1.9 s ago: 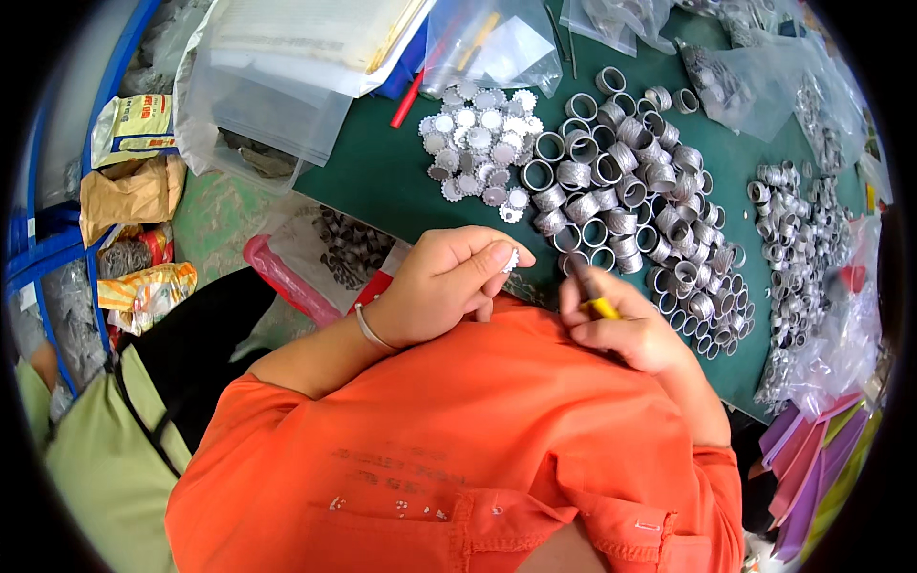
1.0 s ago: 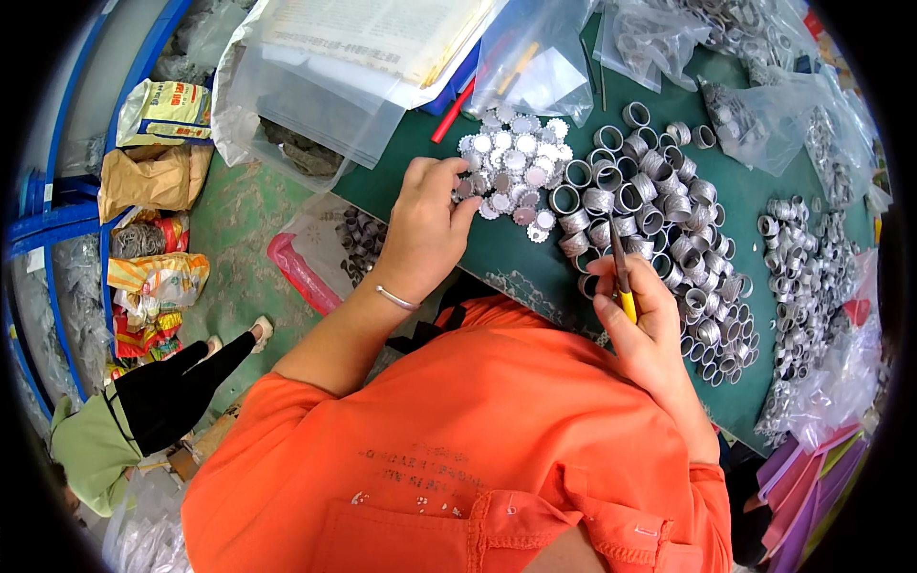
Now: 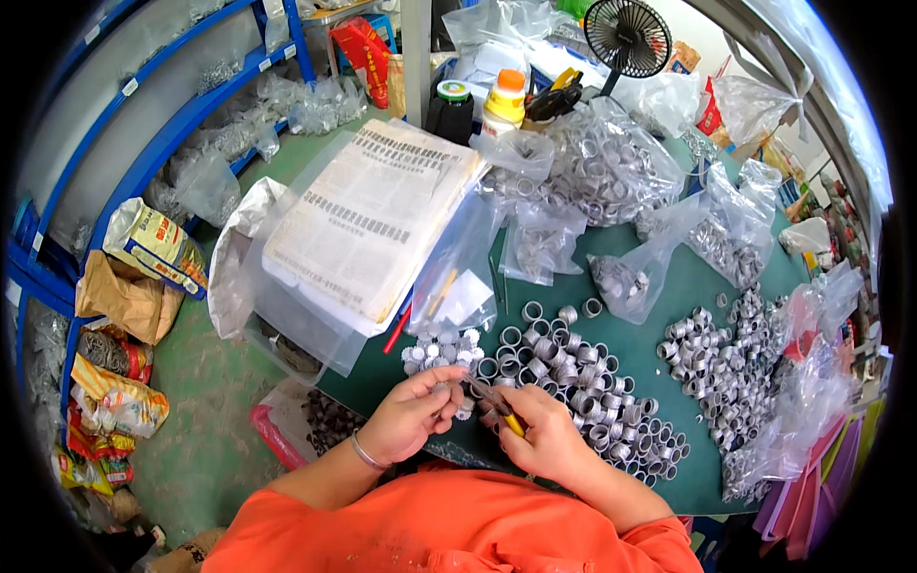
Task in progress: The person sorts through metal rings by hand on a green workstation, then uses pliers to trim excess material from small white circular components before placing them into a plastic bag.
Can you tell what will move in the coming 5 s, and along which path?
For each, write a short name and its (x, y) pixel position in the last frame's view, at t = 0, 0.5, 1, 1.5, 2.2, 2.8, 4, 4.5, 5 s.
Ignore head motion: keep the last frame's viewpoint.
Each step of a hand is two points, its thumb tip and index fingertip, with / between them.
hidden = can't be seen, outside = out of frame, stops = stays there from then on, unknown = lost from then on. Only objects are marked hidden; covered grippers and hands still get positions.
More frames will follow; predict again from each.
yellow-handled pliers: (502, 410) (503, 397) (495, 400) (501, 391) (501, 396) (487, 392) (496, 422) (488, 437) (484, 438)
small white toothed disc: (458, 384) (465, 377) (456, 383) (455, 382) (452, 379) (453, 379) hidden (453, 420) (451, 410)
left hand: (444, 383)/(463, 379) (450, 381)/(458, 378) (450, 384)/(461, 383) (443, 378)/(461, 371) (440, 374)/(459, 367) (444, 378)/(457, 372) (452, 397)/(454, 407) (445, 408)/(448, 420) (436, 393)/(445, 424)
right hand: (502, 428)/(495, 395) (507, 420)/(501, 382) (515, 418)/(495, 378) (522, 408)/(504, 370) (522, 415)/(497, 375) (500, 413)/(486, 374) (482, 438)/(487, 431) (476, 463)/(480, 461) (476, 464)/(476, 462)

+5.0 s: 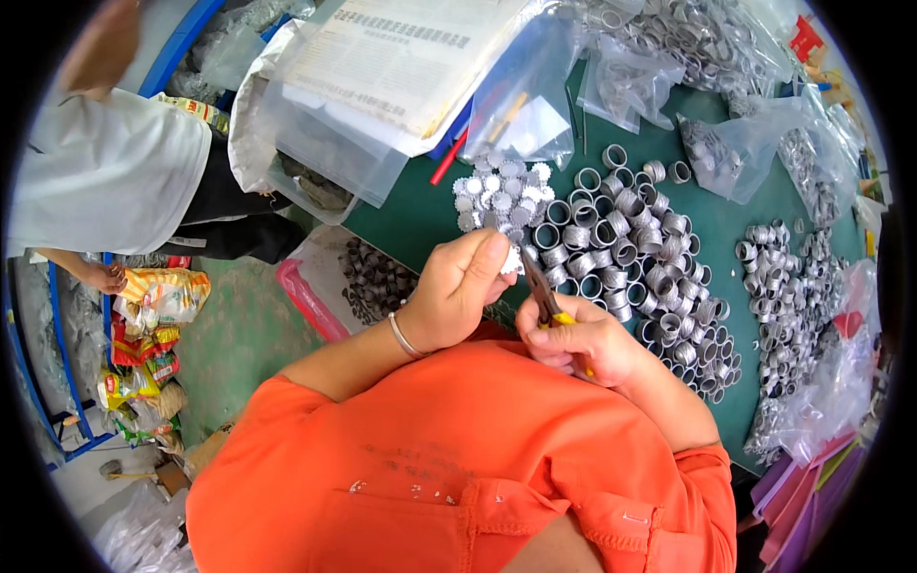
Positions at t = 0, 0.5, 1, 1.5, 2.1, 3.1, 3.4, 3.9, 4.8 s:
yellow-handled pliers: (547, 302) (584, 272) (606, 291) (585, 292) (575, 292) (570, 289) (571, 288) (569, 295) (555, 334)
small white toothed disc: hidden hidden hidden (501, 237) (513, 246) (520, 257) (521, 254) (514, 263) (510, 300)
left hand: (495, 234)/(501, 278) (485, 224)/(497, 264) (495, 230)/(484, 213) (488, 231)/(503, 228) (498, 239)/(510, 226) (511, 253)/(514, 246) (512, 249)/(515, 248) (519, 274)/(519, 275) (517, 309)/(514, 308)
right hand: (533, 336)/(533, 333) (565, 314)/(558, 279) (583, 324)/(579, 292) (578, 313)/(569, 285) (579, 318)/(573, 278) (585, 322)/(568, 262) (584, 319)/(569, 260) (571, 311)/(575, 279) (560, 365)/(550, 328)

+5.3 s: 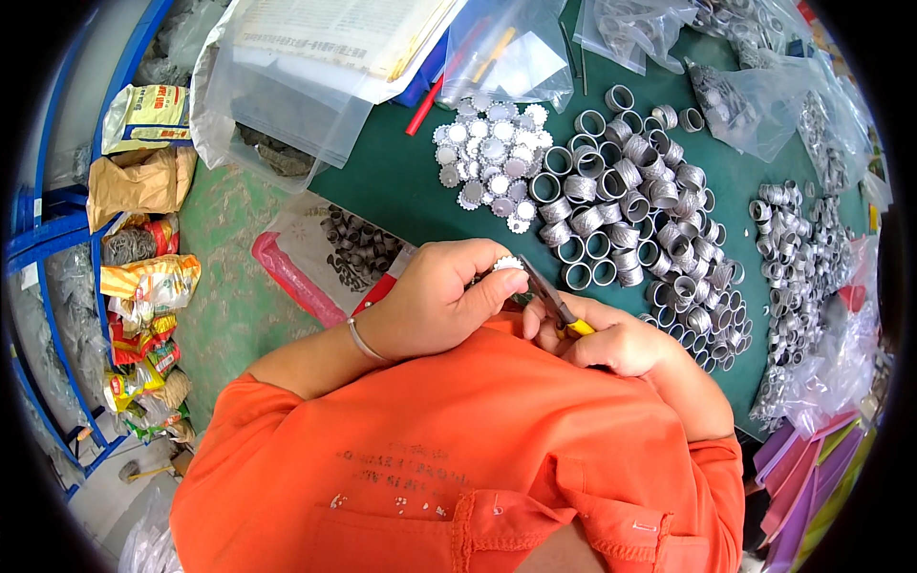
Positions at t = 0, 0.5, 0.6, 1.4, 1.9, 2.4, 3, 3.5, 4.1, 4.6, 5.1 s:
yellow-handled pliers: (559, 308) (601, 281) (600, 279) (573, 269) (564, 272) (563, 273) (561, 285) (562, 287) (582, 271) (580, 272) (581, 256)
small white toothed disc: (507, 268) (454, 256) (419, 210) (444, 217) (449, 221) (452, 233) (463, 254) hidden hidden hidden hidden
small white toothed disc: hidden hidden hidden (496, 212) (501, 218) (503, 229) (509, 241) (512, 245) (424, 184) hidden hidden
small white toothed disc: hidden hidden hidden hidden (445, 186) (445, 186) (445, 186) (445, 186) (447, 184) (450, 185) (496, 201)
left hand: (516, 274)/(516, 285) (461, 237)/(477, 241) (454, 209)/(456, 204) (480, 206)/(487, 202) (490, 217)/(498, 201) (501, 230)/(501, 222) (506, 248)/(512, 250) (502, 239)/(514, 256) (448, 186)/(434, 171) (448, 195)/(444, 176) (488, 201)/(496, 194)
right hand: (569, 363)/(532, 335) (588, 323)/(575, 289) (587, 323)/(575, 293) (577, 301)/(560, 262) (578, 309)/(558, 258) (580, 308)/(553, 253) (571, 328)/(550, 306) (570, 346)/(547, 320) (577, 328)/(559, 302) (577, 328)/(558, 304) (575, 306)/(565, 268)

